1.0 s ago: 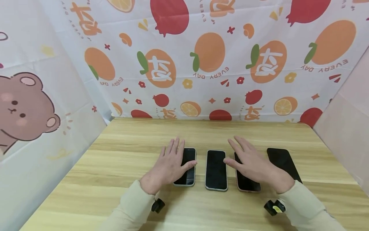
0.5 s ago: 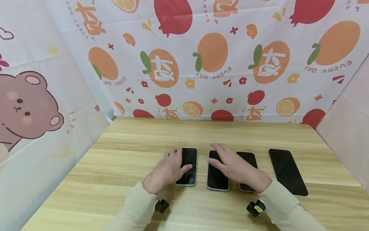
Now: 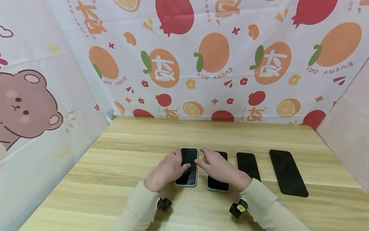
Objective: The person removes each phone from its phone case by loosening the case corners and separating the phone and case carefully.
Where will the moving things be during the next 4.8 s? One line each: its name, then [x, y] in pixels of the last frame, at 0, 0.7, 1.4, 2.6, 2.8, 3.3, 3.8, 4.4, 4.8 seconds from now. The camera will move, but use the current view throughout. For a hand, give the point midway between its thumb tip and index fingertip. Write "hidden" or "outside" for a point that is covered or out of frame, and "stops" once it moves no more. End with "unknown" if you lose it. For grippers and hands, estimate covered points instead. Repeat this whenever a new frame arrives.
black smartphone: [187, 167] [189, 167] [191, 164] [202, 163] [202, 163] [202, 165] [203, 164] [200, 162] [197, 155]
light blue phone case: [187, 169] [189, 168] [191, 165] [202, 165] [202, 165] [202, 166] [203, 165] [200, 163] [197, 156]
left hand: [175, 160] [177, 162] [178, 153] [191, 151] [191, 151] [191, 153] [192, 153] [188, 151] [181, 145]
right hand: [188, 155] [185, 160] [192, 151] [206, 145] [207, 145] [209, 145] [207, 143] [201, 145] [194, 161]

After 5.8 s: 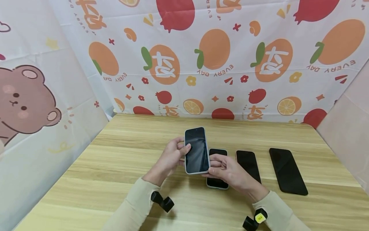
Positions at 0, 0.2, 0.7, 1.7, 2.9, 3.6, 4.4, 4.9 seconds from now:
black smartphone: [197, 150] [196, 151] [197, 151] [197, 151] [197, 148] [198, 134] [195, 133] [194, 134]
light blue phone case: [197, 151] [197, 152] [197, 152] [193, 154] [184, 152] [177, 160] [177, 165] [180, 163]
left hand: [182, 143] [181, 144] [183, 144] [182, 145] [170, 142] [162, 150] [166, 153] [166, 156]
right hand: [195, 165] [195, 166] [197, 159] [196, 160] [197, 153] [197, 139] [193, 136] [191, 136]

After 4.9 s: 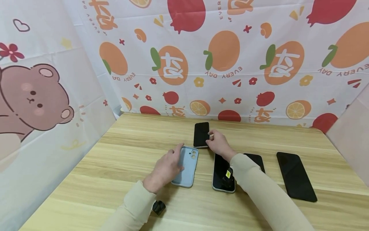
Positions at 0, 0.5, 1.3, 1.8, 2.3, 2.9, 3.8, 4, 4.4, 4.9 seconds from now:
left hand: [173, 156] [174, 151] [196, 147] [202, 155] [208, 165] [211, 164] [211, 161] [211, 160] stops
right hand: [198, 137] [207, 136] [221, 147] [221, 159] [221, 161] [219, 163] [221, 152] [224, 150] [227, 148] [228, 146]

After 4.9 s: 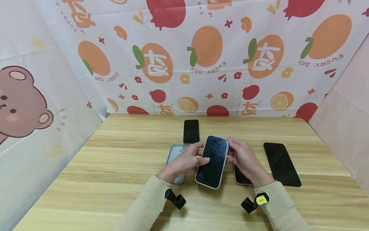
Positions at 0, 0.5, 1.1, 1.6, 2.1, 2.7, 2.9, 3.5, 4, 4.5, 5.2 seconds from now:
black smartphone: [212, 162] [211, 160] [205, 153] [205, 152] [204, 153] [207, 151] [207, 151] [208, 149] [210, 151] [214, 151] [220, 140]
light blue phone case: [212, 163] [211, 161] [205, 154] [205, 153] [204, 154] [207, 153] stops
left hand: [201, 154] [200, 153] [193, 147] [192, 146] [193, 147] [194, 146] [194, 146] [193, 146] [194, 149] [195, 146] [191, 146]
right hand: [215, 141] [214, 139] [204, 154] [201, 165] [202, 166] [204, 165] [205, 162] [208, 160] [210, 159] [213, 156] [219, 144]

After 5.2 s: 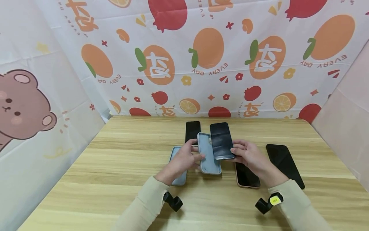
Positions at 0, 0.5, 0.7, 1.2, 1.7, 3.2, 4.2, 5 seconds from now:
black smartphone: [222, 141] [221, 132] stops
light blue phone case: [209, 154] [210, 164] stops
left hand: [192, 147] [195, 155] [196, 159] [195, 164] [196, 160] [227, 155] [229, 157] [227, 151]
right hand: [221, 146] [219, 134] [218, 133] [216, 134] [217, 132] [238, 154] [238, 152] [241, 145]

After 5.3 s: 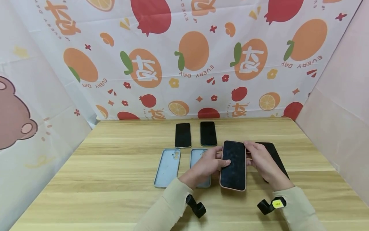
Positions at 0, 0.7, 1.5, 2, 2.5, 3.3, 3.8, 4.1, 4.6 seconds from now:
smartphone with pink case: [234, 166] [230, 165] [228, 163] [227, 161] [225, 156] [227, 157] stops
left hand: [221, 154] [220, 152] [217, 151] [215, 149] [211, 146] [213, 147] [214, 147] [215, 148] [215, 150]
right hand: [231, 145] [233, 143] [230, 142] [225, 145] [223, 164] [227, 171] [226, 173] [229, 170] [231, 165]

